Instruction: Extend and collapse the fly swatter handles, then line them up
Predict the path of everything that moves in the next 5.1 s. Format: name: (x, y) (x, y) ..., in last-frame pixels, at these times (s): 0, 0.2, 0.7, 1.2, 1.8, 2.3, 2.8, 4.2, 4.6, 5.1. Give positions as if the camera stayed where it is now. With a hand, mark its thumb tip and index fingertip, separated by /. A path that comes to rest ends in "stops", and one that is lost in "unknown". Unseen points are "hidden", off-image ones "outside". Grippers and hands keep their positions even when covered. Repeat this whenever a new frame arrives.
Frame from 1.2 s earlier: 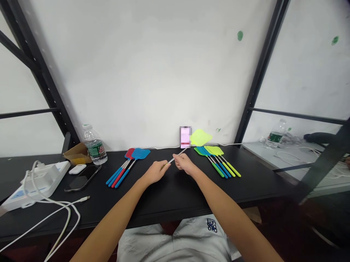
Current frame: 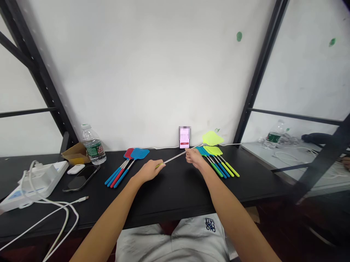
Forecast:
yellow telescopic fly swatter: (195, 148) (195, 148) (195, 150) (190, 150) (198, 148) (197, 148) (188, 150) (180, 151) (179, 152) (182, 145)
left hand: (164, 164)/(159, 170) (163, 165)/(158, 170) (163, 165)/(156, 172) (156, 165)/(148, 171) (166, 164)/(158, 172) (165, 162)/(156, 171) (150, 155)/(146, 165) (163, 157)/(159, 168) (164, 157)/(161, 167) (170, 161)/(170, 167)
right hand: (185, 148)/(192, 153) (187, 149)/(193, 153) (206, 140)/(204, 147) (215, 142)/(211, 146) (190, 145)/(189, 151) (184, 147)/(185, 154) (215, 146)/(214, 149) unknown

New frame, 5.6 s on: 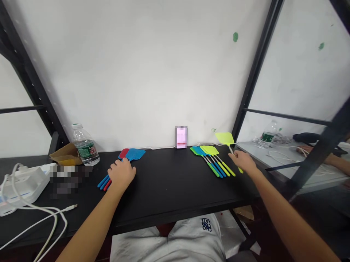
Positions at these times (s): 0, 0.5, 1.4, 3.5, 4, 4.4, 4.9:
yellow telescopic fly swatter: (229, 147) (222, 158) stops
blue fly swatter head: (136, 154) (138, 155) (165, 140) (191, 147) (179, 151) (178, 150) (191, 146)
telescopic metal rod: (128, 164) (131, 162) (155, 155) (172, 157) (168, 157) (164, 157) (160, 156)
left hand: (133, 166)/(125, 163) (129, 168)/(123, 167) (152, 162)/(150, 163) (167, 164)/(161, 170) (166, 162)/(166, 167) (165, 162)/(165, 167) (160, 158)/(159, 164)
right hand: (229, 154)/(235, 160) (224, 160)/(230, 165) (192, 158)/(195, 166) unknown

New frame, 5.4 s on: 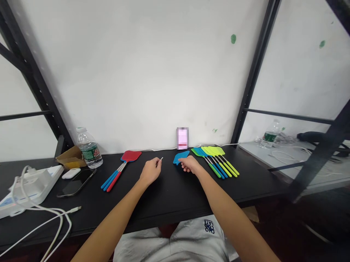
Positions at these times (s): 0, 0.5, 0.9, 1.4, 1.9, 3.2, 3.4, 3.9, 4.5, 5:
telescopic metal rod: (161, 159) (168, 159) (174, 157) hidden hidden hidden hidden hidden (190, 156) (175, 168)
blue swatter handle grip: hidden hidden (165, 165) (175, 166) (175, 172) (175, 172) (174, 172) (174, 174) (173, 177) (165, 163)
left hand: (161, 161)/(161, 166) (167, 165)/(168, 162) (169, 164)/(168, 168) (178, 166)/(176, 175) (180, 163)/(175, 173) (179, 165)/(173, 173) (180, 165)/(177, 174) (184, 165)/(178, 175) (175, 168)/(168, 179) (171, 162)/(169, 171)
right hand: (179, 160)/(183, 164) (164, 161)/(167, 172) (178, 151)/(175, 159) (186, 148)/(183, 154) (186, 146)/(185, 152) (186, 143)/(185, 152) (190, 144)/(190, 151) (191, 143)/(191, 151) (206, 137)/(206, 145) (182, 146)/(178, 153)

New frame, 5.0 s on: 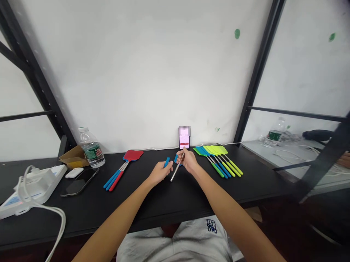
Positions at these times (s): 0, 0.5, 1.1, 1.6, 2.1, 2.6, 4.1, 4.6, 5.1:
blue fly swatter head: (177, 159) (177, 159) (177, 159) (177, 159) (177, 159) (177, 159) (181, 159) (184, 168) (188, 158)
telescopic metal rod: (177, 167) (173, 159) (173, 159) (173, 159) (173, 159) (173, 159) (173, 159) (173, 160) (175, 158)
left hand: (174, 161)/(171, 171) (176, 168)/(169, 174) (175, 166)/(171, 173) (176, 166)/(172, 173) (176, 166)/(172, 173) (176, 166)/(172, 173) (173, 167)/(166, 173) stops
right hand: (184, 145)/(180, 153) (181, 150)/(181, 155) (193, 142)/(183, 146) (193, 142)/(183, 147) (189, 144)/(191, 152) (191, 144)/(190, 152) (179, 163)/(184, 156) (180, 170)/(187, 159) (193, 149)/(194, 155)

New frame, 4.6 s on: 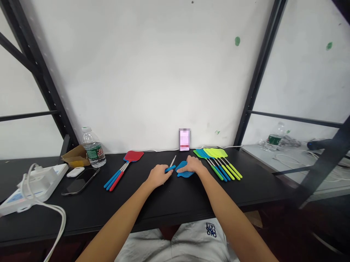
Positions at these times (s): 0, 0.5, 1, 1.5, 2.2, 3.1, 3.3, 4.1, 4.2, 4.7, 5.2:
blue fly swatter head: (184, 169) (188, 159) (192, 158) (191, 158) (190, 159) (188, 160) (188, 160) (188, 159) (188, 159) (188, 157) (186, 145)
telescopic metal rod: (173, 162) (176, 159) (180, 163) (179, 166) (178, 167) (178, 167) (178, 167) (177, 166) (177, 166) (176, 166) (174, 158)
blue swatter handle grip: (170, 169) (168, 167) (170, 168) (169, 170) (169, 170) (169, 171) (169, 171) (167, 170) (167, 170) (167, 169) (166, 162)
left hand: (173, 170)/(167, 176) (172, 168)/(167, 174) (173, 169)/(168, 175) (173, 171)/(168, 176) (173, 171)/(167, 177) (172, 172)/(167, 177) (172, 172)/(167, 178) (173, 170)/(167, 178) (172, 170)/(167, 178) (173, 170)/(168, 178) (172, 162)/(171, 170)
right hand: (179, 172)/(187, 161) (192, 151)/(194, 157) (198, 149)/(198, 156) (197, 149)/(197, 156) (193, 151)/(194, 157) (190, 152)/(194, 155) (190, 152)/(193, 156) (189, 152)/(193, 154) (189, 152)/(193, 154) (190, 151)/(194, 153) (190, 148)/(188, 153)

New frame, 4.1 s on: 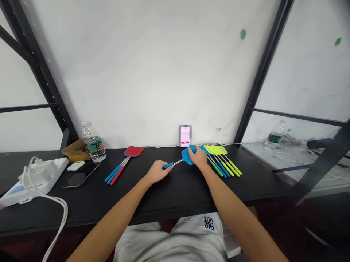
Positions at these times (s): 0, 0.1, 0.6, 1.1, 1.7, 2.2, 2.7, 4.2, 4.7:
blue fly swatter head: (189, 155) (189, 155) (189, 153) (186, 141) (202, 140) (211, 138) (204, 138) (189, 130) (180, 132)
telescopic metal rod: (177, 162) (177, 162) (177, 162) (175, 154) (179, 156) (184, 152) (181, 153) (180, 159) hidden
blue swatter handle grip: (168, 166) (167, 165) (167, 164) (167, 158) (167, 159) (170, 162) (171, 163) (178, 167) hidden
left hand: (173, 166)/(167, 173) (173, 166)/(167, 173) (173, 166)/(168, 173) (172, 158)/(171, 166) (172, 159)/(170, 166) (172, 163)/(169, 170) (172, 165)/(168, 171) (183, 167)/(182, 176) (180, 169)/(181, 176)
right hand: (190, 148)/(194, 151) (190, 148)/(194, 150) (190, 147)/(194, 150) (191, 144)/(189, 149) (188, 143)/(185, 151) (198, 139)/(193, 147) (189, 143)/(186, 151) (180, 149)/(179, 157) (175, 150)/(177, 160)

